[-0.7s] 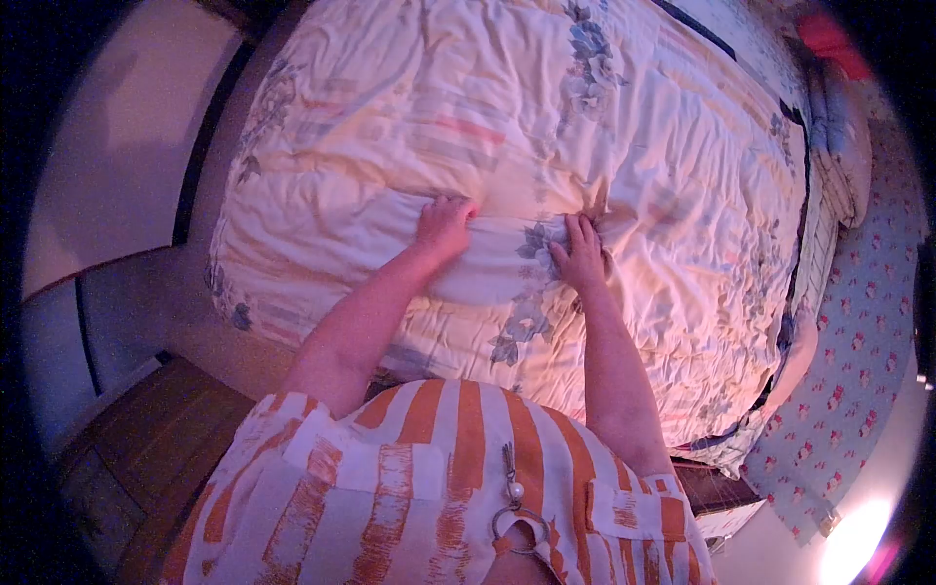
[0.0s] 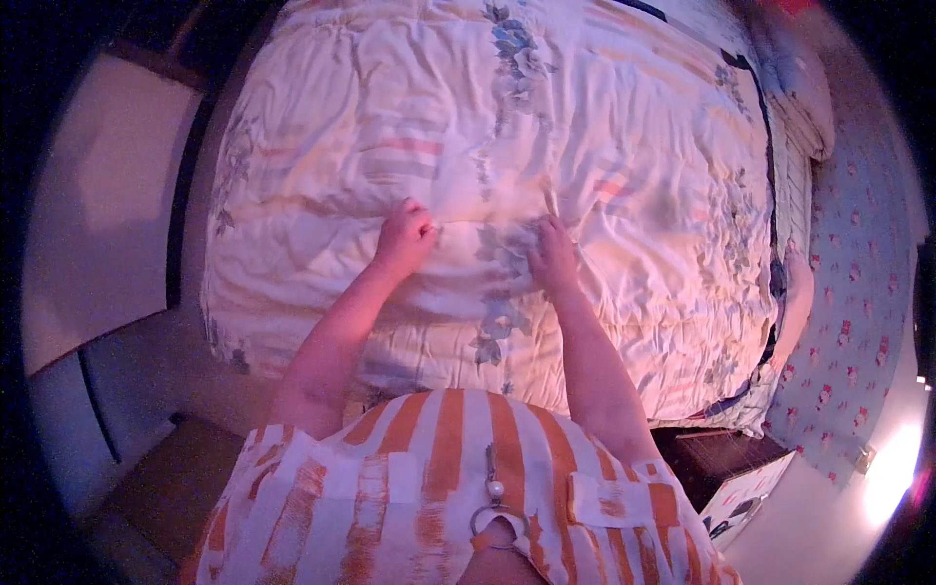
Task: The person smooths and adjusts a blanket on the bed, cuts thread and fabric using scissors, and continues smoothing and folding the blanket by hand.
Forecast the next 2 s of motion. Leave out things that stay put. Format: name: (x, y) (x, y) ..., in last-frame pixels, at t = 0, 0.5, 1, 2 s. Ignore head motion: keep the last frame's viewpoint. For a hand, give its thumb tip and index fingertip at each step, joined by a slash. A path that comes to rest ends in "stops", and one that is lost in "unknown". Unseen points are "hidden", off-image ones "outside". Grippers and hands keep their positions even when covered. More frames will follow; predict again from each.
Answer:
white floral blanket: (483, 197) (487, 208) (447, 211) (515, 208)
left hand: (432, 227)/(422, 228) (430, 234)/(420, 222) (380, 228)/(377, 237) (401, 247)/(397, 254)
right hand: (529, 249)/(544, 220) (500, 273)/(502, 247) (497, 268)/(499, 245) (350, 268)/(356, 268)

